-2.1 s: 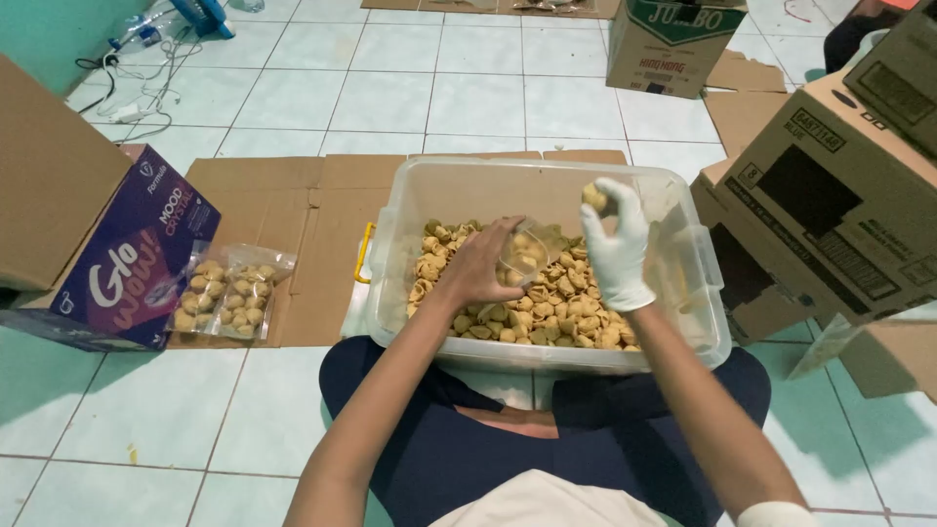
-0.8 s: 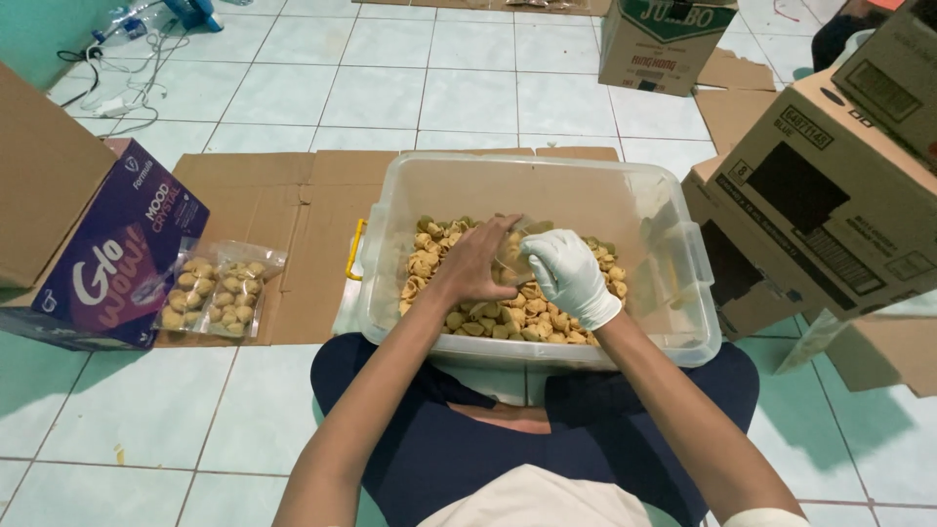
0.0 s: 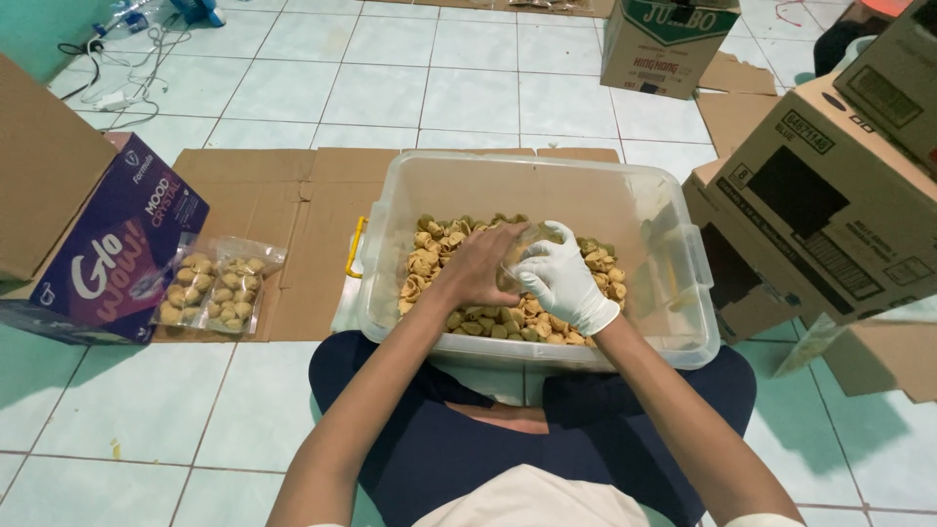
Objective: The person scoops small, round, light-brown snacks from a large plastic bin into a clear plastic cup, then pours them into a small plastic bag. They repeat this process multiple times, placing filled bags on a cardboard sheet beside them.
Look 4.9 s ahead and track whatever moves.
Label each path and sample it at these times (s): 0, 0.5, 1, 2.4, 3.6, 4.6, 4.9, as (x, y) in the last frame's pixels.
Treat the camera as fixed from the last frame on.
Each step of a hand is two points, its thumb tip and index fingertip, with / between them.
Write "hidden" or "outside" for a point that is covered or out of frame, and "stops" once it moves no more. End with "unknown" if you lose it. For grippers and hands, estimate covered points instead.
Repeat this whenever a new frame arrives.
round light-brown snack: hidden hidden hidden hidden (554, 234) (532, 241) hidden
right hand: (524, 273)/(526, 283) (582, 224)/(574, 206) (554, 282)/(559, 275) (553, 304)/(549, 296) (547, 245)/(546, 222) (533, 246)/(532, 247) (542, 251)/(530, 239)

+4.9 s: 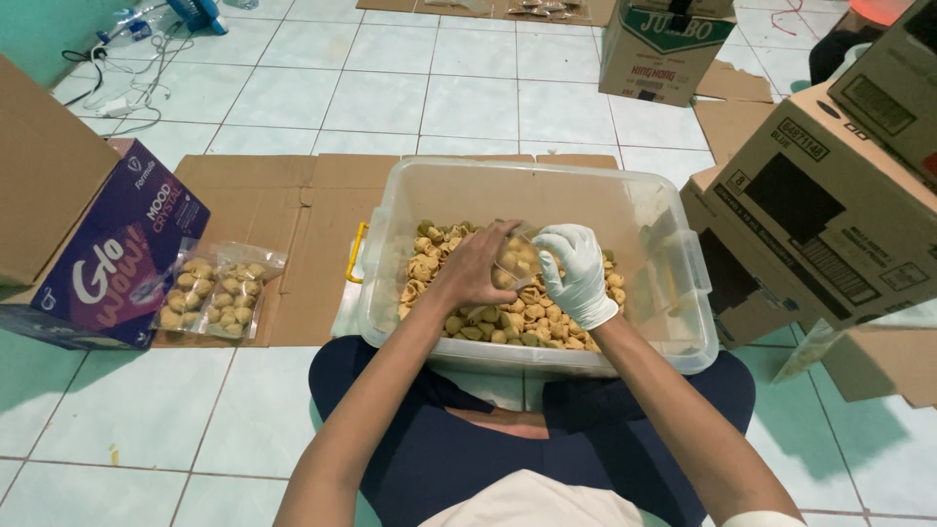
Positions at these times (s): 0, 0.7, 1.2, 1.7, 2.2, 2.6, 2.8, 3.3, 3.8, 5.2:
round light-brown snack: hidden hidden hidden hidden hidden hidden hidden (548, 245) (581, 227) hidden
right hand: (545, 253)/(533, 241) (509, 280)/(511, 255) (551, 255)/(544, 226) (548, 271)/(554, 265) (554, 345)/(552, 337) (538, 315)/(540, 309) (538, 303)/(534, 303) (545, 258)/(541, 235) (569, 226)/(575, 208) (534, 261)/(533, 259)

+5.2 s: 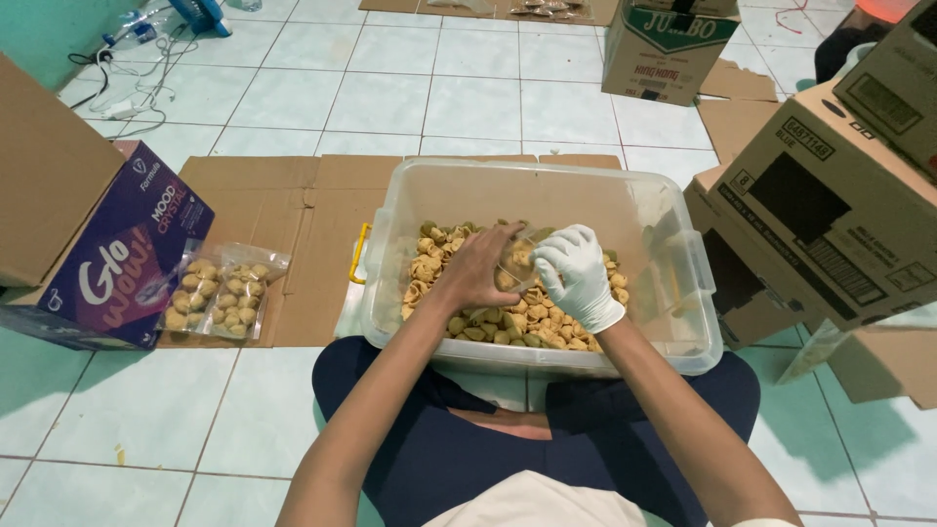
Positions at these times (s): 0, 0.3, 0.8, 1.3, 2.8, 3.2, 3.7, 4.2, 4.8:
clear plastic bag of snacks: (518, 262) (520, 262) (518, 262) (518, 264) (505, 278) (505, 278) (497, 283) stops
left hand: (519, 294)/(527, 226) (519, 297)/(528, 226) (519, 297)/(527, 228) (516, 299)/(528, 230) (515, 256)/(509, 237) (495, 264)/(501, 245) (489, 258)/(486, 262) (489, 260)/(490, 265) (480, 259)/(482, 258)
right hand: (536, 261)/(535, 258) (527, 271)/(532, 274) (526, 268)/(529, 275) (527, 274)/(533, 287) (530, 260)/(545, 210) (539, 267)/(541, 241) (517, 274)/(519, 246) (510, 266)/(509, 261) (527, 267)/(526, 259)

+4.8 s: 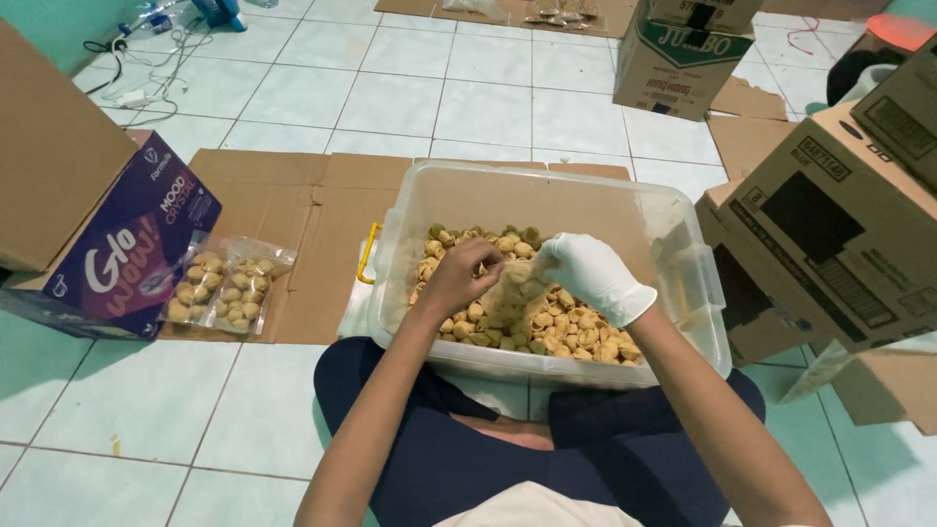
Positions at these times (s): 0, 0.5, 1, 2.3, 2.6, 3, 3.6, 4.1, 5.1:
clear plastic bag of snacks: (514, 291) (517, 292) (517, 295) (514, 303) (513, 300) (515, 300) (518, 294) (518, 221) (371, 213)
left hand: (499, 267)/(501, 266) (510, 271)/(512, 259) (511, 270)/(511, 271) (519, 279)/(518, 274) (506, 271)/(504, 271) (504, 273)/(505, 274) (496, 262)/(499, 264) (492, 171)/(493, 177) (368, 266)/(340, 234)
right hand: (546, 277)/(545, 269) (551, 279)/(546, 274) (559, 280)/(556, 276) (534, 281)/(540, 279) (551, 283)/(551, 280) (556, 284)/(555, 280) (566, 275)/(561, 271) (581, 185)/(605, 146) (378, 262)/(416, 226)

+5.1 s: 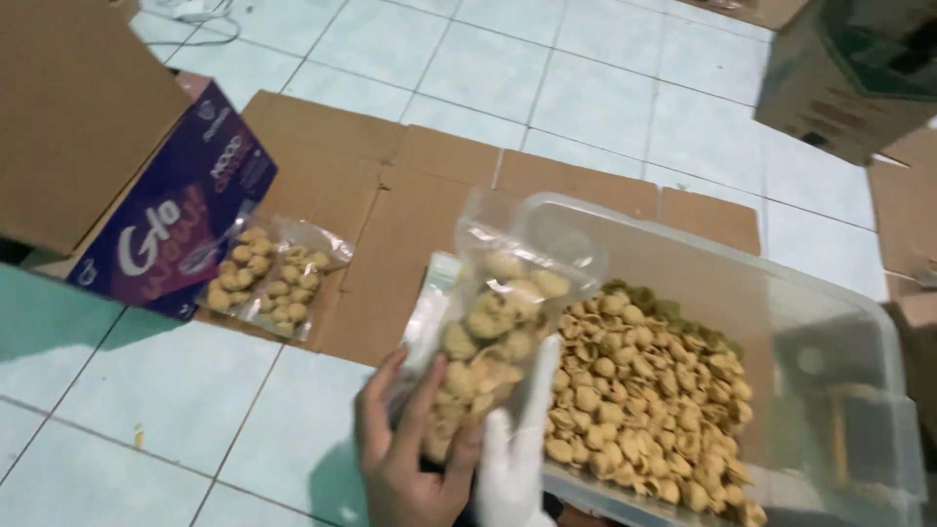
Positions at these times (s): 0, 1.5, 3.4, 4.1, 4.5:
clear plastic bag of snacks: (495, 337) (238, 215) (355, 429) stops
empty clear plastic bag: (432, 305) (432, 305) (387, 305) (247, 471) (541, 369)
left hand: (480, 426)/(442, 363) (307, 310)/(291, 286) (351, 321)/(339, 302) (377, 485)/(245, 474) outside
right hand: (491, 412)/(547, 348) (280, 315)/(298, 283) (404, 458)/(409, 422) (392, 524)/(397, 502) outside/(672, 498)

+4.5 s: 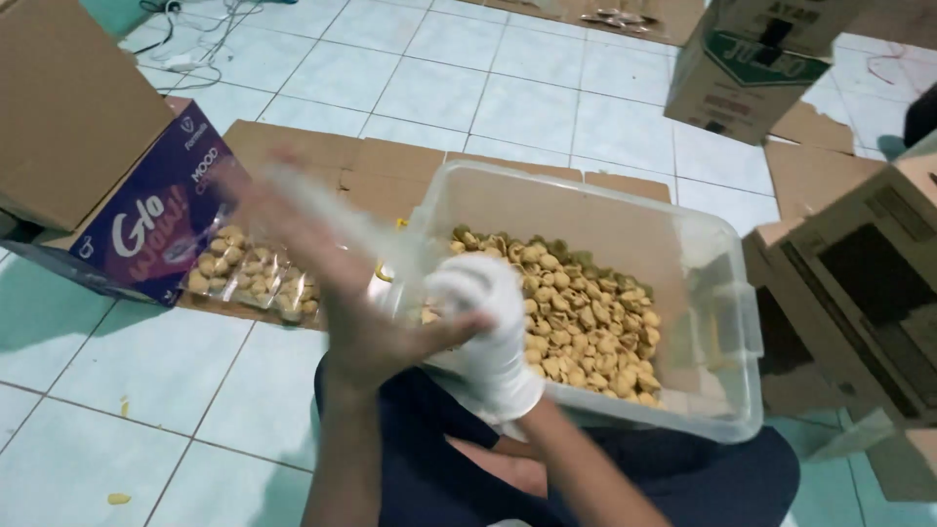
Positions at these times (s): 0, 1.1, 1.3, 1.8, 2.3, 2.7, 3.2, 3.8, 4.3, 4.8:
empty clear plastic bag: (344, 227) (495, 267) (499, 271) (502, 271) (501, 273) (507, 269) (510, 268) (508, 266) (490, 244) (457, 263)
left hand: (481, 309)/(337, 210) (513, 309)/(507, 218) (513, 314)/(514, 222) (512, 316)/(513, 222) (514, 309)/(509, 222) (518, 308)/(505, 217) (505, 263)/(513, 235) (507, 260)/(511, 239) (502, 268)/(507, 264) (509, 277)/(497, 288)
right hand: (473, 312)/(445, 279) (523, 267)/(516, 261) (521, 265)/(514, 261) (520, 265)/(509, 259) (517, 276)/(506, 266) (513, 277)/(507, 238) (513, 278)/(514, 235) (507, 288)/(512, 236) (510, 286)/(512, 237) (513, 281)/(503, 255)

